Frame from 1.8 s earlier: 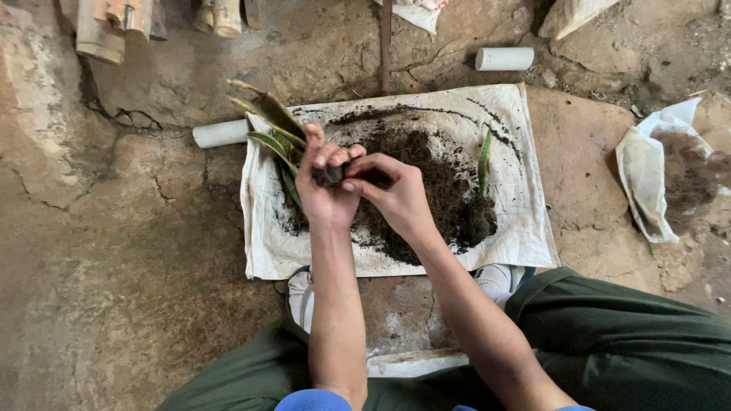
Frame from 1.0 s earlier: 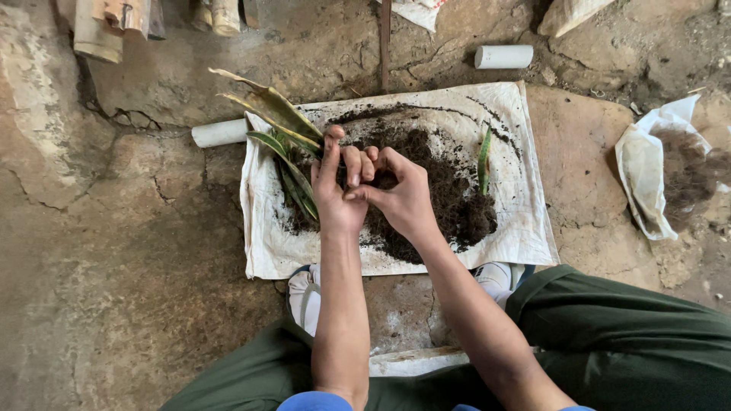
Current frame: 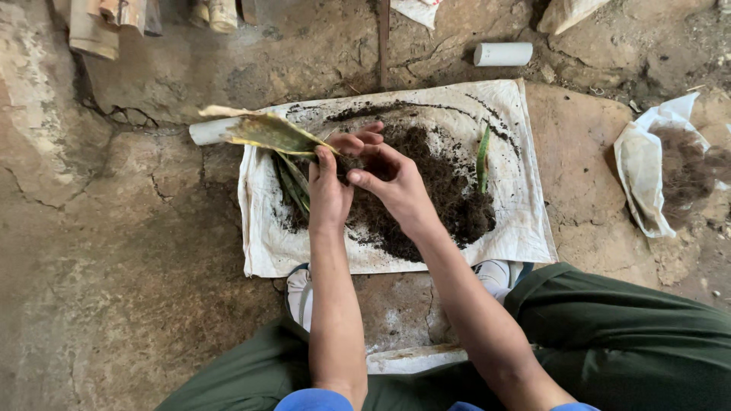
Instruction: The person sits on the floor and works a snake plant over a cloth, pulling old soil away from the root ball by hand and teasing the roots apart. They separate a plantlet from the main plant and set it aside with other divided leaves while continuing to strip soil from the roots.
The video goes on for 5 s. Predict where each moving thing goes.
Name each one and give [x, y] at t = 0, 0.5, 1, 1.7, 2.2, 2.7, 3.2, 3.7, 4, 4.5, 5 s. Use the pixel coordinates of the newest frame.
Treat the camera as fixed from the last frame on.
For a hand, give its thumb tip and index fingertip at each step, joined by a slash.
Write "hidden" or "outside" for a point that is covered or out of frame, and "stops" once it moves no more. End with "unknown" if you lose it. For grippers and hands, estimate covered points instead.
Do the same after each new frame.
snake plant with yellow-edged leaves and root ball: [292, 139] [307, 138] [281, 142] [283, 150] [286, 149] [293, 148] [304, 139] [290, 144] [295, 146] [294, 143] [282, 143]
left hand: [322, 153]/[358, 147] [354, 131]/[346, 124] [323, 160]/[306, 142] [313, 154]/[307, 152] [318, 154]/[313, 151] [323, 155]/[318, 152] [334, 147]/[331, 147] [320, 149]/[315, 146] [323, 152]/[318, 149] [323, 150]/[318, 146] [316, 149]/[309, 147]
right hand: [351, 177]/[353, 156] [360, 170]/[357, 154] [417, 140]/[412, 125] [356, 190]/[355, 181] [378, 173]/[358, 148] [384, 178]/[378, 159] [405, 171]/[404, 159] [399, 168]/[399, 150] [360, 184]/[349, 175] [364, 196]/[350, 171] [366, 174]/[371, 168]

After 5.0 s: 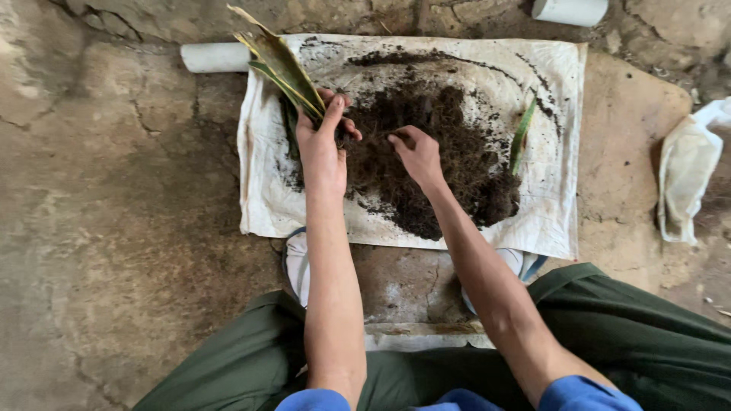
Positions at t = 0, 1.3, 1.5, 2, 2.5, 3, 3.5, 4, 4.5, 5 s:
snake plant with yellow-edged leaves and root ball: [298, 88] [398, 89] [393, 86] [395, 89] [406, 96] [401, 98] [418, 112] [409, 110] [363, 112] [337, 71]
left hand: [339, 101]/[330, 98] [419, 130]/[408, 113] [411, 130]/[403, 109] [399, 130]/[393, 116] [406, 128]/[401, 118] [411, 132]/[400, 105] [422, 142]/[410, 133] [412, 141]/[399, 133] [370, 140]/[362, 129] [341, 99]/[358, 94]
right hand: [386, 135]/[392, 128] [420, 113]/[428, 102] [434, 101]/[436, 82] [416, 116]/[421, 102] [448, 90]/[447, 86] [431, 109]/[433, 99] [438, 117]/[448, 98] [448, 119]/[460, 102] [508, 105]/[503, 97] [394, 132]/[393, 111]

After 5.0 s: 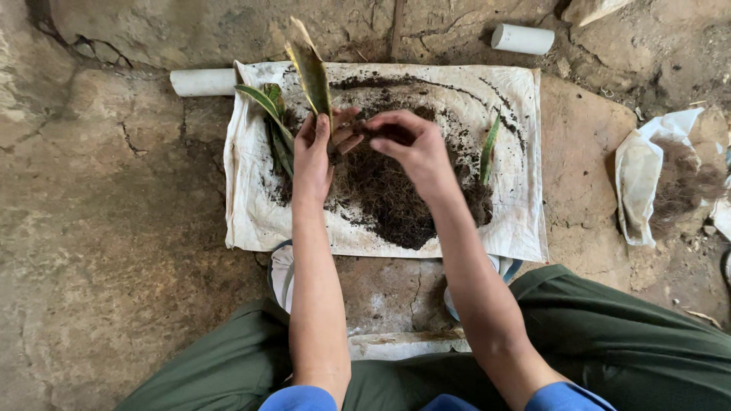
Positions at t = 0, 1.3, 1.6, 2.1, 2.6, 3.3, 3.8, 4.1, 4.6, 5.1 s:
snake plant with yellow-edged leaves and root ball: [318, 91] [284, 89] [276, 89] [299, 89] [308, 92] [275, 92] [271, 89] [267, 89] [265, 91] [301, 78]
left hand: [322, 116]/[337, 112] [304, 105]/[321, 121] [288, 105]/[314, 117] [293, 111]/[332, 113] [298, 117]/[334, 112] [275, 113]/[311, 115] [293, 115]/[322, 121] [286, 109]/[313, 118] [296, 112]/[321, 122] [324, 97]/[345, 99]
right hand: [371, 145]/[369, 126] [414, 106]/[413, 83] [390, 129]/[383, 115] [367, 145]/[359, 129] [363, 161]/[335, 143] [348, 161]/[346, 131] [344, 156]/[348, 133] [345, 163]/[349, 133] [346, 161]/[354, 136] [353, 158]/[352, 141]

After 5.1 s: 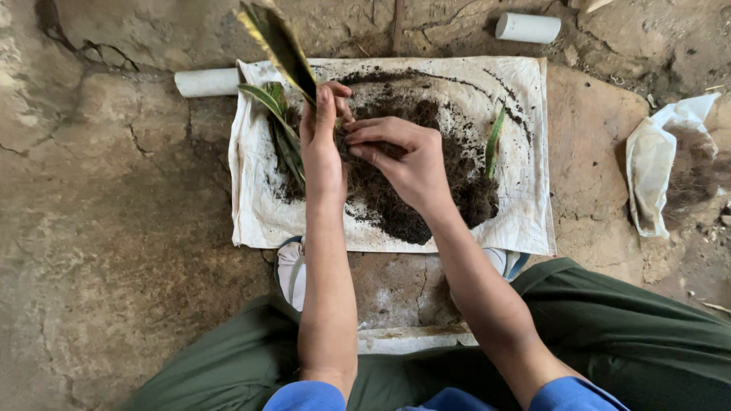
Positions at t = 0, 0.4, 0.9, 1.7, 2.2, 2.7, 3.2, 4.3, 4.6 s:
snake plant with yellow-edged leaves and root ball: [299, 75] [309, 81] [300, 83] [300, 91] [308, 88] [303, 90] stops
left hand: [323, 93]/[344, 94] [330, 96]/[349, 98] [318, 98]/[332, 104] [315, 101]/[327, 108] [327, 97]/[342, 105] [318, 100]/[330, 107] stops
right hand: [354, 154]/[352, 137] [360, 149]/[359, 127] [428, 93]/[423, 83] [429, 135]/[423, 123] [434, 146]/[424, 130] [436, 137]/[428, 128] [399, 145]/[396, 121] [439, 144]/[431, 140] [441, 139]/[435, 135]

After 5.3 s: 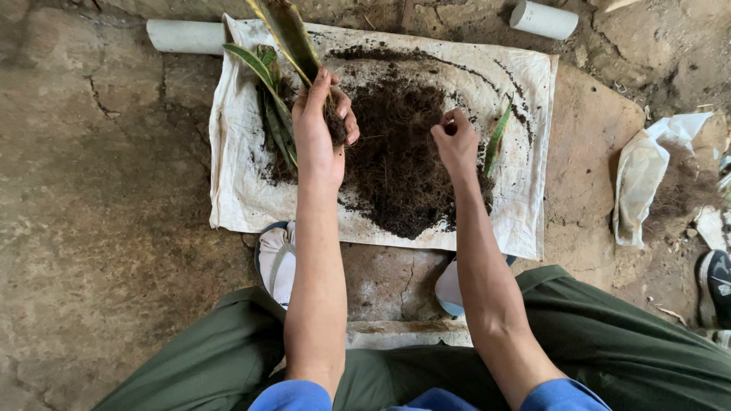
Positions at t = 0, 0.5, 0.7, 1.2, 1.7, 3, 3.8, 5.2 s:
snake plant with yellow-edged leaves and root ball: [304, 62] [304, 61] [302, 61] [304, 61] [307, 62] [320, 63] [430, 93] [346, 70]
left hand: [323, 76]/[336, 85] [322, 75]/[334, 85] [321, 75]/[333, 85] [323, 74]/[335, 84] [324, 76]/[337, 84] [338, 75]/[349, 83] [448, 138]/[436, 104] [369, 86]/[374, 79]
right hand: [439, 126]/[440, 123] [461, 132]/[442, 124] [461, 129]/[431, 106] [439, 135]/[437, 130] [430, 134]/[425, 133] [462, 129]/[441, 113] [473, 118]/[454, 98] [433, 114]/[433, 101]

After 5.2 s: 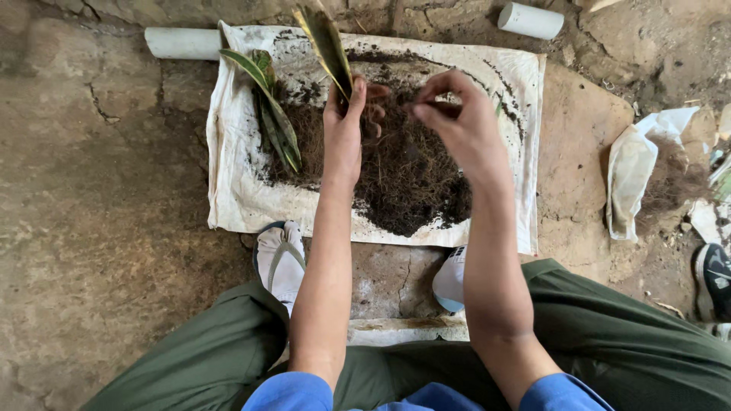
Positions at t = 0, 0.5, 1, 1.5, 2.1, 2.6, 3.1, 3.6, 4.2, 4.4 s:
snake plant with yellow-edged leaves and root ball: [338, 71] [329, 69] [291, 80] [288, 65] [279, 68] [277, 68] [307, 52] [259, 61] [234, 65] [249, 72]
left hand: [361, 85]/[366, 79] [350, 78]/[356, 73] [320, 79]/[328, 82] [264, 81]/[321, 64] [251, 84]/[309, 68] [253, 85]/[312, 68] [319, 77]/[345, 58] [292, 66]/[313, 69] [268, 78]/[288, 70] [294, 80]/[301, 63]
right hand: [423, 111]/[423, 99] [373, 117]/[375, 102] [358, 128]/[354, 106] [353, 136]/[339, 121] [364, 154]/[320, 150] [352, 155]/[314, 151] [360, 120]/[371, 102] [345, 140]/[338, 111] [328, 145]/[345, 127] [348, 130]/[365, 96]

